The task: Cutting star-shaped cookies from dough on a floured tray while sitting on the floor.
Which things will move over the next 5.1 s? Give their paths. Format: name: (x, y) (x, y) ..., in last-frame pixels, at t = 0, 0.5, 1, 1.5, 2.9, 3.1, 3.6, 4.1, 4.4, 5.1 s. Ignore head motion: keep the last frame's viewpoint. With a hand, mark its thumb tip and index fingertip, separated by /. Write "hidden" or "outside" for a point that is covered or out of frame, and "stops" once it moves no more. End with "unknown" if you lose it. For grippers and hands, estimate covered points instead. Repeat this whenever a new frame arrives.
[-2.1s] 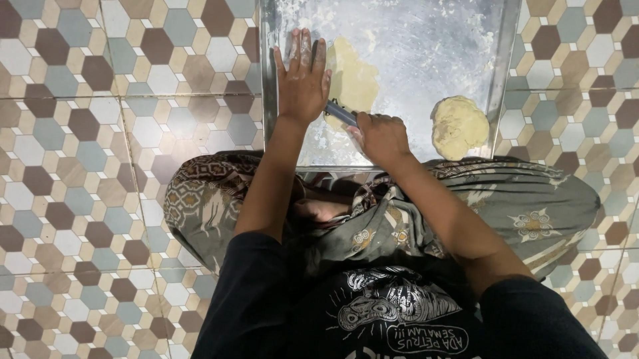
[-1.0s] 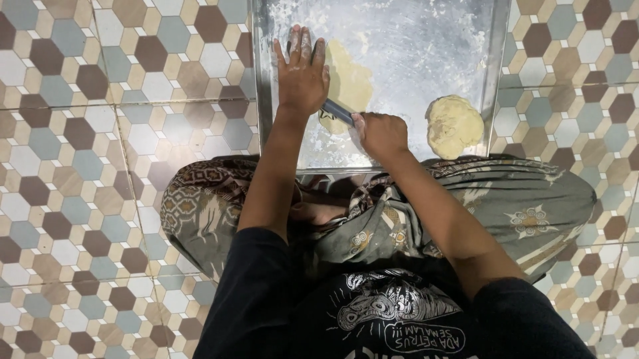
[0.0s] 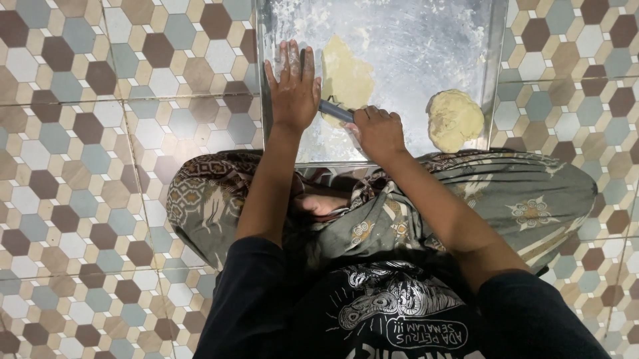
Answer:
gray pipe rolling pin: (336, 112) (342, 107) (364, 81) (426, 86) (414, 83) (413, 82) (407, 83) (402, 88) stops
metal star cookie cutter: (332, 106) (332, 106) (332, 106) (329, 103) (333, 101) (333, 101) (335, 99) (334, 98) (332, 94) (306, 62)
star-shaped dough piece: hidden hidden (332, 103) (332, 103) (335, 100) (335, 100) (336, 98) (335, 98) (334, 94) (307, 61)
left hand: (317, 80)/(308, 49) (329, 65)/(320, 40) (327, 65)/(308, 32) (326, 117)/(323, 95) (329, 111)/(329, 96) (330, 110)/(329, 94) (329, 108)/(329, 95) (331, 108)/(328, 94) (330, 105)/(327, 90) (306, 72)/(299, 61)
right hand: (349, 124)/(360, 115) (360, 109)/(370, 124) (393, 95)/(389, 121) (446, 120)/(416, 144) (434, 112)/(409, 141) (434, 112)/(409, 142) (424, 114)/(407, 143) (416, 116)/(407, 141) stops

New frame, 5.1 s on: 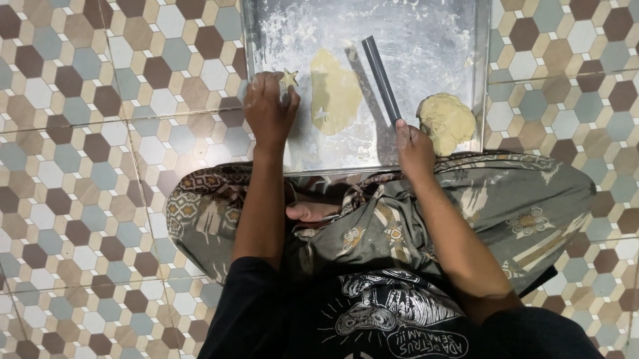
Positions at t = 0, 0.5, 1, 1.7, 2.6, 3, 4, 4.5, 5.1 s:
gray pipe rolling pin: (386, 95) (436, 94) (431, 94) (411, 97) (408, 93) (408, 93) (412, 91) (415, 93) (417, 97)
metal star cookie cutter: (289, 79) (387, 26) (393, 7) (371, 2) (360, 11) (353, 0) (317, 40) (300, 111) (337, 105)
star-shaped dough piece: (289, 79) (382, 30) (386, 14) (366, 10) (356, 18) (352, 18) (341, 19) stops
left hand: (290, 88)/(283, 78) (377, 39)/(376, 22) (380, 24)/(382, 10) (366, 17)/(365, 4) (358, 22)/(353, 18) (351, 14)/(346, 12) (316, 57)/(311, 54) (300, 122)/(299, 118) (331, 109)/(330, 110)
right hand: (404, 124)/(398, 148) (429, 129)/(421, 142) (422, 131)/(412, 141) (406, 134)/(399, 145) (404, 130)/(398, 145) (404, 130)/(398, 144) (409, 126)/(404, 141) (413, 126)/(409, 143) (413, 129)/(410, 144)

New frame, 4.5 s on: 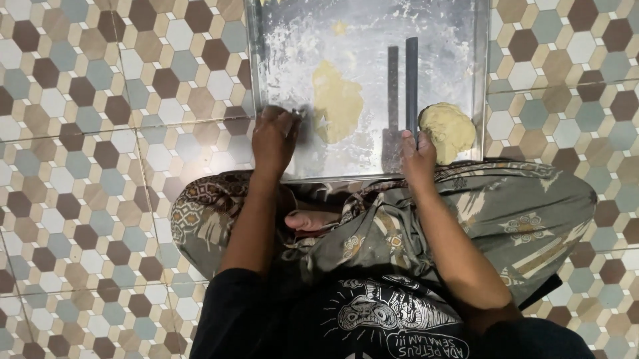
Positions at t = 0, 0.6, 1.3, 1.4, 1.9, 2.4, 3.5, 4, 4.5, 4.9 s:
gray pipe rolling pin: (412, 99) (414, 102) (413, 97) (413, 98) (412, 96) (411, 96) (397, 96) (388, 90) stops
metal star cookie cutter: (298, 117) (334, 110) (339, 116) stops
left hand: (299, 126)/(297, 122) (330, 113)/(329, 115) (328, 119)/(334, 118) (326, 119)/(333, 116) (336, 132)/(334, 107) (337, 126)/(340, 105) (286, 137)/(286, 116) (295, 130)/(293, 114) (295, 127)/(293, 119) (299, 126)/(295, 119)
right hand: (410, 131)/(406, 148) (410, 134)/(407, 149) (410, 130)/(406, 146) (409, 129)/(405, 145) (410, 129)/(406, 145) (412, 128)/(407, 145) (395, 129)/(410, 122) (346, 129)/(345, 116) (341, 129)/(343, 126) (341, 127)/(343, 125)

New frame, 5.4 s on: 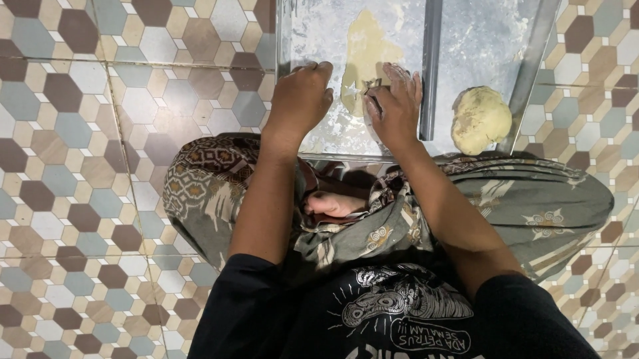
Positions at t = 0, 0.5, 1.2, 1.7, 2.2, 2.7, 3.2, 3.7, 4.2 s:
left hand: (323, 91)/(322, 81) (322, 92)/(322, 81) (317, 92)/(318, 81) (318, 94)/(320, 84) (321, 89)/(321, 81) (322, 84)/(318, 73) (319, 82)/(318, 71) (359, 97)/(363, 85) (343, 79)/(348, 68)
right hand: (367, 99)/(371, 97) (366, 102)/(375, 90) (371, 99)/(377, 75) (368, 98)/(375, 75) (368, 101)/(374, 75) (371, 105)/(369, 77) (369, 104)/(369, 83) (373, 105)/(374, 93) (422, 84)/(436, 71)

